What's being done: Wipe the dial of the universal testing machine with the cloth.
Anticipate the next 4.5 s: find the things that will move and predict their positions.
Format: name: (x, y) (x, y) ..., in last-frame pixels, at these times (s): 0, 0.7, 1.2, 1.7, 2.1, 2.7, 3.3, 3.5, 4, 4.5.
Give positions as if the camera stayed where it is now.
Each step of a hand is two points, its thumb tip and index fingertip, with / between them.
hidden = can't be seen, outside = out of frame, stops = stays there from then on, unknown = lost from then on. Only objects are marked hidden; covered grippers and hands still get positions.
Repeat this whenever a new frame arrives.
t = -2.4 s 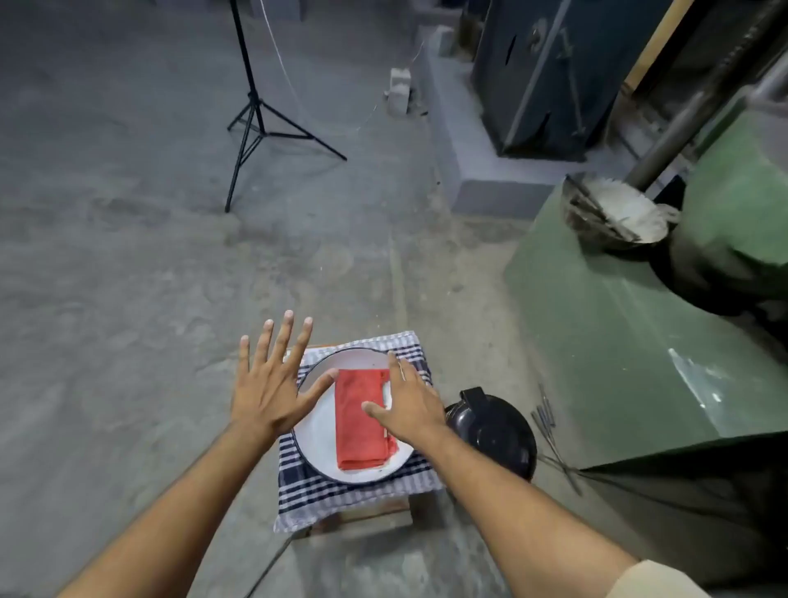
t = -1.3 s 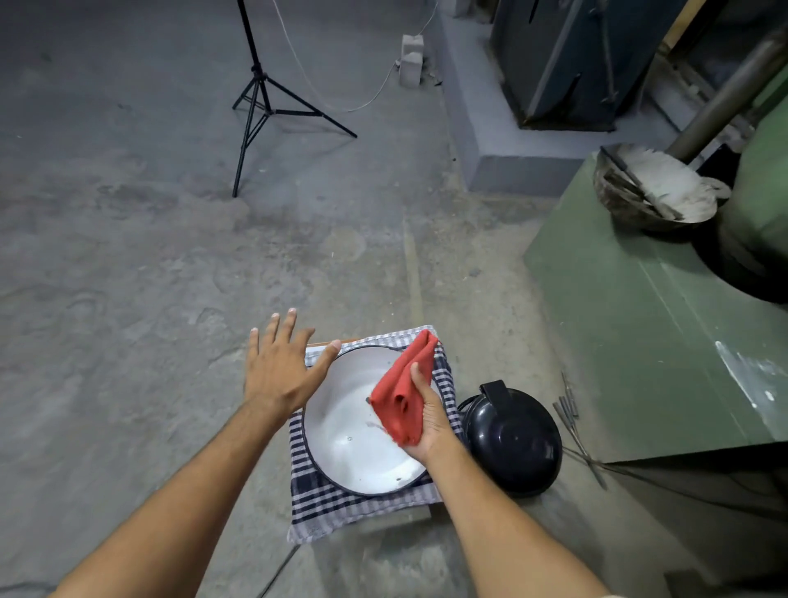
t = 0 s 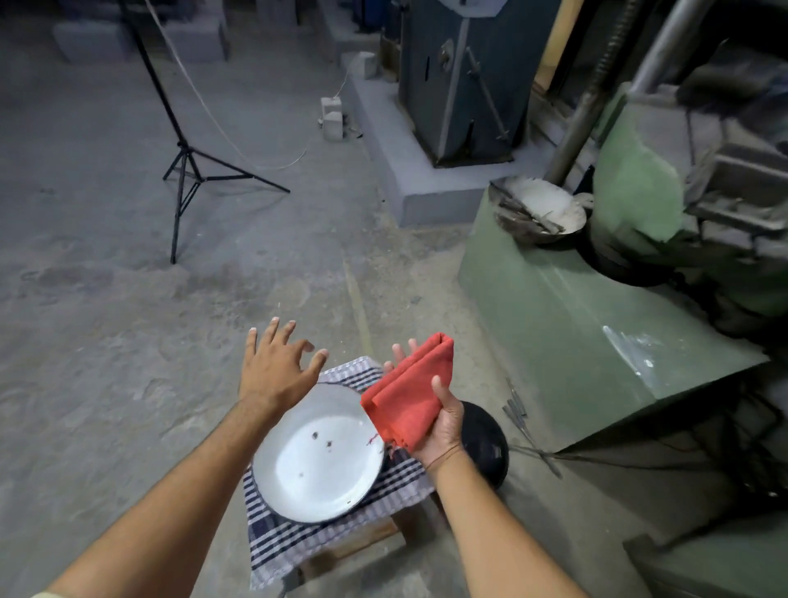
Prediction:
red cloth: (409, 391) outside outside hidden hidden hidden hidden hidden hidden hidden
left hand: (325, 349)/(315, 347) (638, 318)/(601, 299) outside unknown
right hand: (416, 370)/(397, 350) outside/(782, 338) unknown

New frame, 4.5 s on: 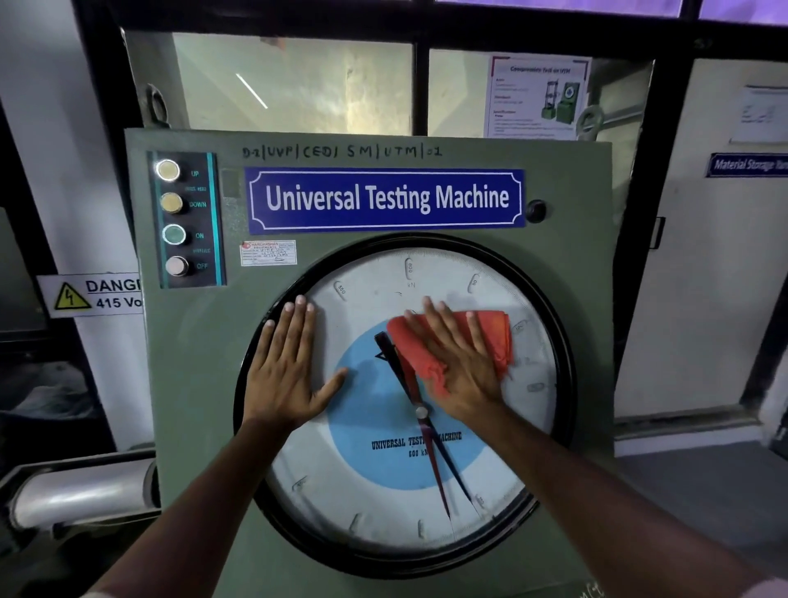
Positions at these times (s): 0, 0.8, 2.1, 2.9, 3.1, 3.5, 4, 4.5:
red cloth: (451, 345) (464, 318) (392, 318) (407, 347) (431, 304) (456, 301) (510, 369) (515, 360)
left hand: (341, 363)/(300, 304) (341, 363)/(300, 304) (338, 368)/(287, 313) (342, 368)/(294, 311) (361, 347)/(318, 284) stops
right hand: (419, 352)/(419, 301) (420, 324)/(440, 276) (363, 339)/(351, 284) (383, 374)/(372, 316) (389, 319)/(405, 260) (414, 308)/(431, 257) (458, 344)/(502, 318) (476, 344)/(514, 316)

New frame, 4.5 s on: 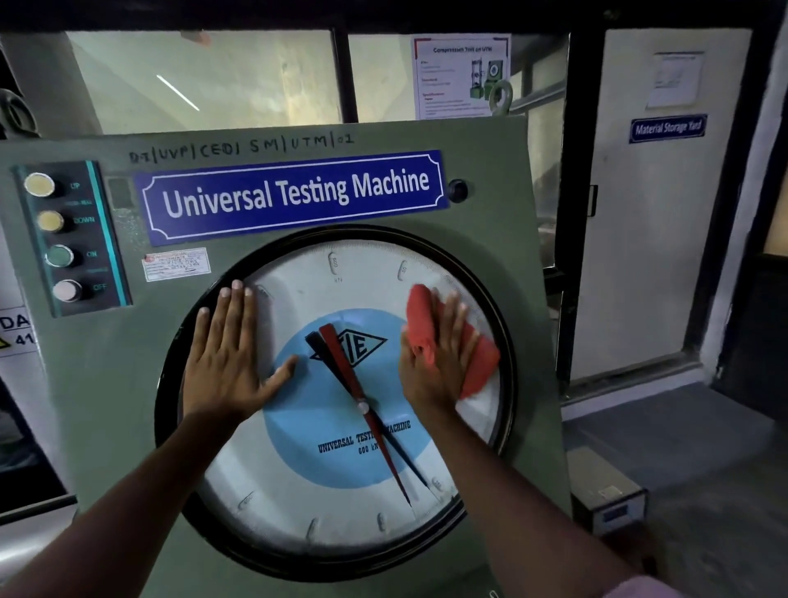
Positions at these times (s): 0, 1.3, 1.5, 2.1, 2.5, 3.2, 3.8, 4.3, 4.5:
red cloth: (449, 342) (372, 327) (441, 340) (420, 349) (434, 251) (327, 238) (489, 307) (334, 250) (313, 259)
left hand: (292, 352)/(239, 289) (291, 350)/(239, 289) (291, 350)/(240, 288) (291, 349)/(238, 288) (288, 352)/(227, 296) (287, 354)/(217, 305) stops
right hand: (411, 331)/(445, 298) (342, 348)/(354, 293) (405, 333)/(427, 290) (388, 354)/(398, 302) (378, 229)/(406, 213) (280, 254)/(284, 203) (457, 301)/(498, 274) (287, 276)/(296, 209) (291, 285)/(286, 223)

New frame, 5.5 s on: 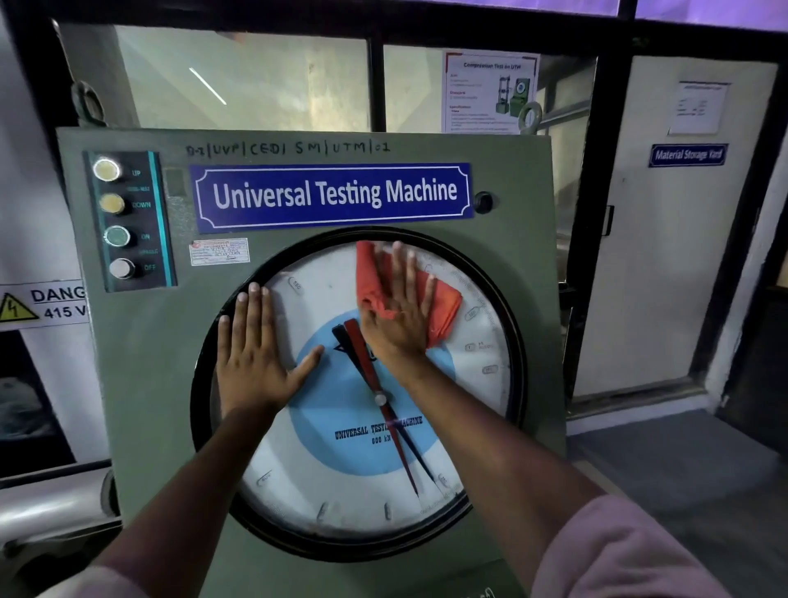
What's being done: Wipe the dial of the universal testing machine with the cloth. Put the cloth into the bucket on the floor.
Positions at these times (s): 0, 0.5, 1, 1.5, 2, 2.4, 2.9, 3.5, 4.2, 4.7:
red cloth: (405, 292) (456, 312) (395, 314) (259, 271) outside hidden hidden hidden hidden hidden
left hand: (314, 344)/(254, 291) (314, 344)/(255, 291) (305, 353)/(258, 290) (139, 360)/(46, 275) unknown
right hand: (363, 300)/(384, 253) (416, 309)/(453, 274) (388, 323)/(397, 271) (239, 266)/(241, 211) outside unknown

